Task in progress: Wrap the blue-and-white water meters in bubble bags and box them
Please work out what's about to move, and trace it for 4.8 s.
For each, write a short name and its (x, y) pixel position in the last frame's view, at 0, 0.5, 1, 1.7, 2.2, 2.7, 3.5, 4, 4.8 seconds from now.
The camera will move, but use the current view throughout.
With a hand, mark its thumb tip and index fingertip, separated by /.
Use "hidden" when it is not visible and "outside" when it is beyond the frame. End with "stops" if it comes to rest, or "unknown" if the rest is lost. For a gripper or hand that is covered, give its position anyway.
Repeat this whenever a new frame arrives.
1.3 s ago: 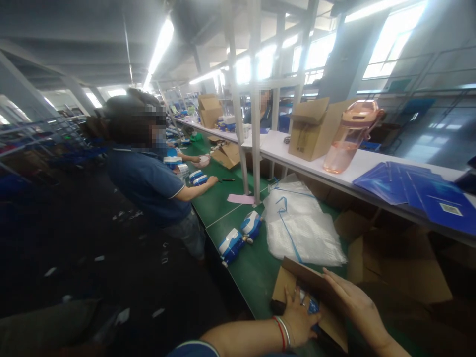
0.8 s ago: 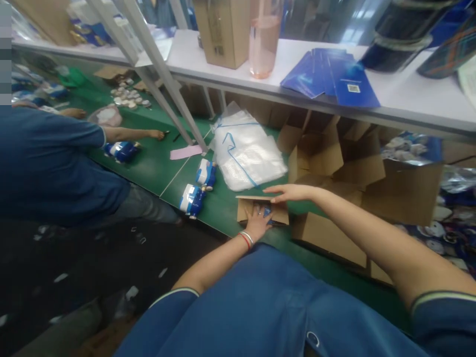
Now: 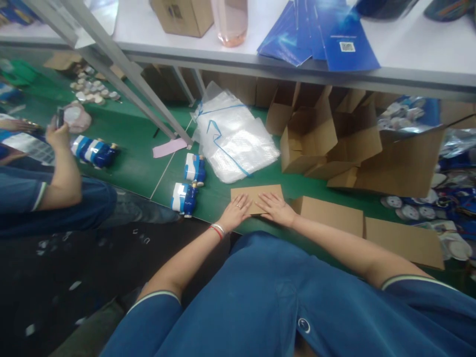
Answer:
small cardboard box: (257, 199) (254, 197) (264, 198) (296, 206) stops
small cardboard box: (308, 141) (308, 141) (308, 141) (308, 133) (310, 163) (305, 165) stops
small cardboard box: (329, 215) (329, 215) (335, 214) (347, 226) stops
blue-and-white water meter: (184, 198) (184, 198) (184, 198) (184, 198) (184, 198) (184, 198) (184, 198) (185, 194) (218, 201)
clear bubble bag: hidden hidden hidden hidden (229, 163) (215, 170) (169, 219) (101, 267) (119, 227)
left hand: (251, 214)/(254, 199) (250, 217)/(254, 201) (253, 200)/(249, 186) (254, 186)/(253, 179) (221, 173)/(224, 174) (227, 174)/(227, 179) (138, 224)/(144, 225) (91, 256)/(89, 256) (119, 221)/(121, 216)
right hand: (263, 215)/(256, 202) (262, 215)/(257, 201) (299, 213)/(301, 200) (300, 148)/(302, 151) (324, 180)/(326, 182) (212, 197)/(219, 186) (193, 209)/(194, 208) (167, 198)/(186, 188) (206, 212)/(215, 199)

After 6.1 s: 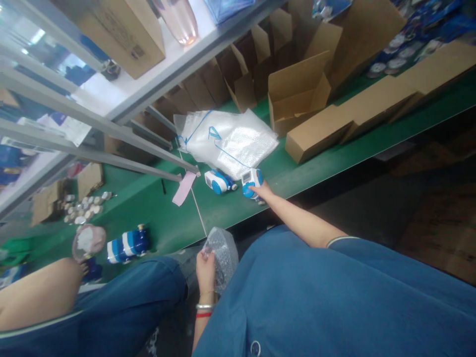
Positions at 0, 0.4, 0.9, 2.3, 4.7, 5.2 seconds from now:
small cardboard box: (299, 95) (299, 95) (299, 95) (299, 95) (293, 100) (291, 104)
blue-and-white water meter: (252, 183) (263, 180) (296, 150) (349, 88) (291, 104) (290, 104)
clear bubble bag: (222, 256) (227, 236) (259, 153) (350, 48) (305, 94) (285, 100)
left hand: (215, 251)/(210, 248) (218, 221)/(214, 219) (268, 138)/(270, 142) (359, 79)/(365, 70) (313, 80)/(307, 87) (300, 90)/(298, 88)
right hand: (251, 187)/(257, 180) (276, 176)/(261, 183) (315, 123)/(300, 140) (368, 81)/(347, 92) (329, 67)/(325, 73) (306, 97)/(309, 94)

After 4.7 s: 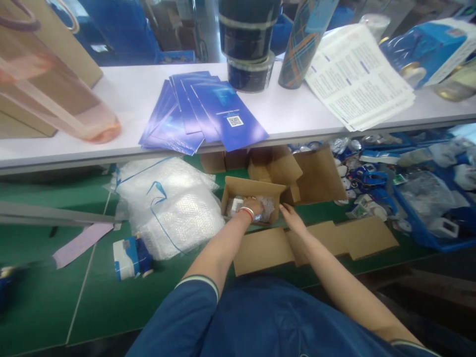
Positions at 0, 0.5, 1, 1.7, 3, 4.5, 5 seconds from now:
small cardboard box: (251, 201) (252, 200) (254, 200) (248, 203) (249, 207) (294, 261) (287, 257)
clear bubble bag: (260, 208) (240, 206) (247, 206) (247, 206) hidden hidden hidden
left hand: (270, 204)/(264, 203) (255, 207)/(256, 201) (255, 221)/(257, 208) (260, 227)/(261, 213) (236, 222)/(242, 209) (272, 280)/(283, 243) unknown
right hand: (284, 204)/(282, 201) (262, 211)/(268, 203) unknown

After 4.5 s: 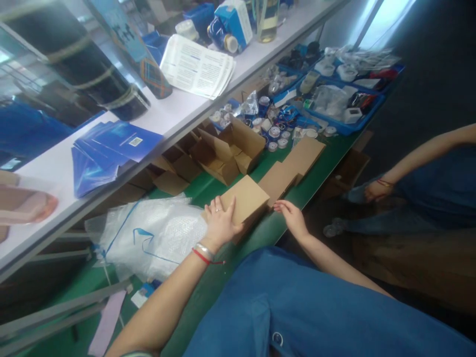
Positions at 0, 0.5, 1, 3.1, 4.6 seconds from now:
clear bubble bag: hidden hidden hidden (187, 306) outside
right hand: (281, 205)/(275, 203) (271, 232)/(269, 232) (249, 260)/(251, 260) (183, 295)/(187, 290) (197, 194)/(203, 191)

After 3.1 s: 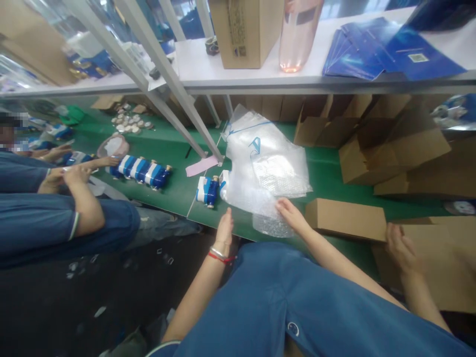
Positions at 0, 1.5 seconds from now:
clear bubble bag: (269, 213) (199, 234)
left hand: (230, 208)/(234, 209) (187, 229)/(183, 242)
right hand: (277, 205)/(275, 206) (346, 157)/(351, 161)

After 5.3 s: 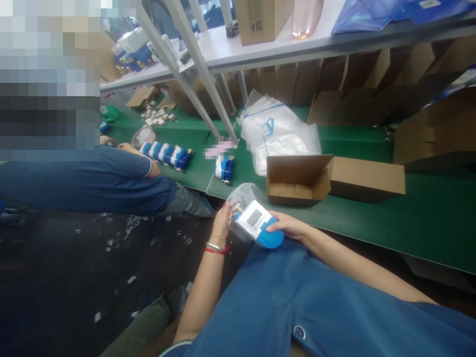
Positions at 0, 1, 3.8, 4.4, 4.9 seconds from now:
blue-and-white water meter: (259, 224) (261, 221) (290, 178) (288, 182) (298, 176)
clear bubble bag: (245, 206) (247, 188) (302, 180) (295, 184) (298, 178)
left hand: (232, 201)/(238, 205) (245, 200)/(246, 193) (305, 188)/(303, 179) (310, 180)/(305, 183) (291, 176)/(290, 169)
right hand: (269, 231)/(256, 218) (276, 227)/(261, 216) (331, 164)/(326, 162) unknown

